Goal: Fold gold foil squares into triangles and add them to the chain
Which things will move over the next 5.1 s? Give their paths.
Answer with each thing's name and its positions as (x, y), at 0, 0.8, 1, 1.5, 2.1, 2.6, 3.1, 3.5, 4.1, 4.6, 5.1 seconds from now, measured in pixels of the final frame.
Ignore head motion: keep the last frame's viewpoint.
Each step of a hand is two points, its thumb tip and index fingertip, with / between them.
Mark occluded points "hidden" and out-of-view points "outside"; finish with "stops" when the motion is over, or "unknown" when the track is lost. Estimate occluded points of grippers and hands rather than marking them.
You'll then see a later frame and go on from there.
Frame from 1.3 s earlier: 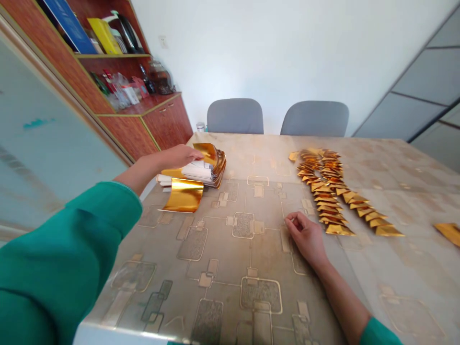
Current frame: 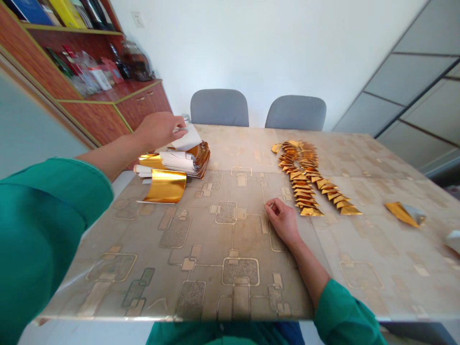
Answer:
gold foil square with white back: (187, 138) (236, 213) (242, 223) (247, 209) (240, 228) (243, 227) (244, 220) stops
left hand: (188, 129)/(179, 129) (243, 234)/(246, 235) (251, 248)/(248, 245) (246, 210)/(244, 182) (232, 235)/(237, 228) (238, 246)/(242, 234) (251, 260)/(254, 228) (250, 268)/(252, 230) (251, 267)/(254, 234) (249, 264)/(254, 233) (228, 259)/(242, 236)
right hand: (267, 206)/(267, 210) (248, 208)/(246, 204) (250, 211)/(249, 199) (260, 217)/(255, 214) (255, 233)/(253, 236) (252, 225)/(253, 230) (253, 219)/(256, 225) (255, 217)/(257, 221) (256, 216)/(256, 208) (256, 224)/(255, 216) (260, 223)/(258, 218)

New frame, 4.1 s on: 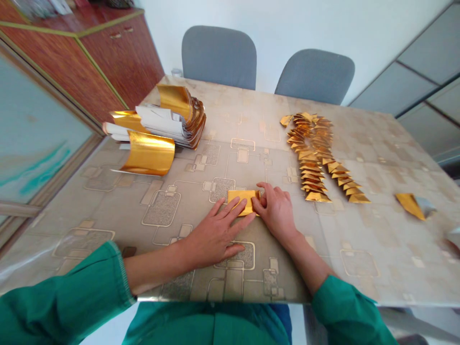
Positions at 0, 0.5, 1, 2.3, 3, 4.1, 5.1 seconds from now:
left hand: (245, 249)/(252, 216) (244, 246)/(252, 215) (222, 240)/(238, 217) (240, 219)/(238, 214) (237, 205)/(237, 197) (246, 235)/(248, 201) (244, 233)/(247, 202)
right hand: (255, 196)/(256, 187) (254, 205)/(254, 197) (259, 205)/(258, 199) (251, 204)/(247, 203) (254, 199)/(251, 202) (253, 193)/(255, 195) (251, 196)/(250, 195)

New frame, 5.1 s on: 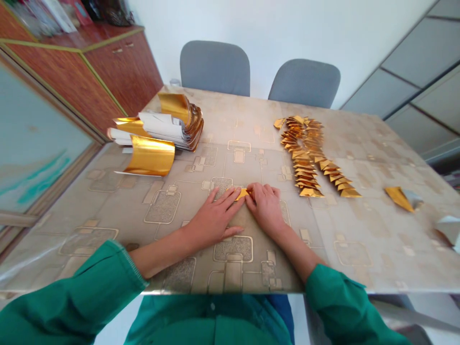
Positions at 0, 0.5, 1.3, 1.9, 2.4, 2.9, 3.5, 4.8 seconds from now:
left hand: (243, 229)/(245, 199) (232, 221)/(239, 199) (240, 228)/(243, 202) (223, 221)/(229, 201) (236, 200)/(238, 189) (234, 200)/(234, 199) (237, 208)/(237, 206) (230, 206)/(224, 205)
right hand: (248, 194)/(247, 193) (251, 194)/(248, 192) (251, 195)/(248, 191) (255, 196)/(250, 191) (257, 198)/(251, 188) (252, 200)/(249, 198) (244, 211)/(244, 209) (248, 204)/(251, 209)

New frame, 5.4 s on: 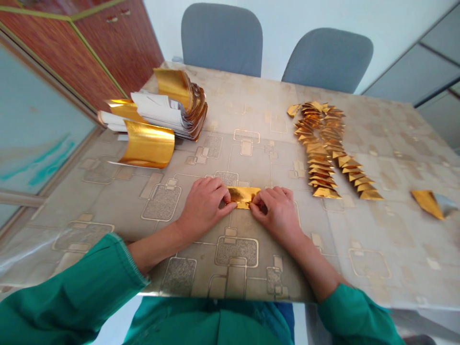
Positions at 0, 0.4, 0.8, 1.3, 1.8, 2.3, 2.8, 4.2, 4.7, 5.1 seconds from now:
left hand: (233, 203)/(226, 202) (243, 216)/(248, 209) (240, 225)/(246, 210) (236, 223)/(243, 211) (227, 219)/(234, 211) (230, 217)/(235, 210) (240, 206)/(240, 204) (241, 210)/(241, 208) (235, 207)/(229, 206) (236, 204)/(241, 193)
right hand: (255, 202)/(256, 206) (254, 201)/(255, 202) (257, 198)/(258, 200) (249, 202)/(248, 201) (254, 202)/(253, 200) (254, 201)/(253, 200) (260, 194)/(257, 187) (253, 198)/(253, 201) (253, 201)/(252, 203) (246, 208)/(246, 207)

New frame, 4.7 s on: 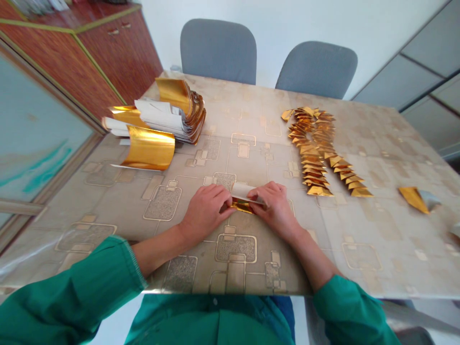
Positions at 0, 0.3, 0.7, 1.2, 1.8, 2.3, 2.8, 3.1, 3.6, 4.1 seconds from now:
gold foil square with white back: (242, 197) (241, 196) (243, 196) (243, 203) (247, 204) (248, 201) (248, 204) (249, 203) (251, 207) (251, 207)
left hand: (234, 207)/(228, 205) (235, 203)/(239, 192) (233, 203)/(239, 199) (229, 204)/(237, 204) (237, 211)/(244, 207) (246, 221)/(252, 210) (239, 193)/(238, 189) (239, 193)/(246, 186) (247, 206)/(249, 204) (245, 221)/(248, 208)
right hand: (250, 200)/(250, 202) (244, 207)/(244, 206) (249, 204)/(246, 203) (245, 229)/(242, 206) (256, 219)/(256, 213) (256, 201)/(254, 198) (258, 202)/(256, 192) (259, 202)/(258, 179) (257, 201)/(254, 199) (258, 202)/(253, 199)

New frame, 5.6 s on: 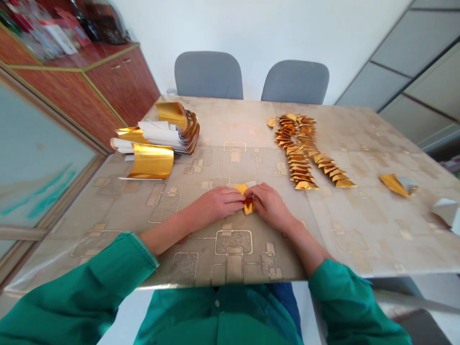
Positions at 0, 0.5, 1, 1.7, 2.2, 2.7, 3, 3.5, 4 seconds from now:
left hand: (238, 209)/(245, 210) (244, 205)/(244, 206) (247, 204)/(245, 205) (249, 200)/(242, 200) (246, 200)/(241, 198) (248, 207)/(248, 207) (238, 214)/(249, 208) (235, 215)/(246, 207) (245, 213)/(251, 208)
right hand: (256, 198)/(246, 201) (250, 215)/(248, 209) (251, 210)/(254, 210) (254, 205)/(259, 210) (253, 204)/(258, 207) (252, 204)/(256, 201) (252, 205)/(256, 204) (256, 206)/(257, 205) (256, 206)/(257, 204)

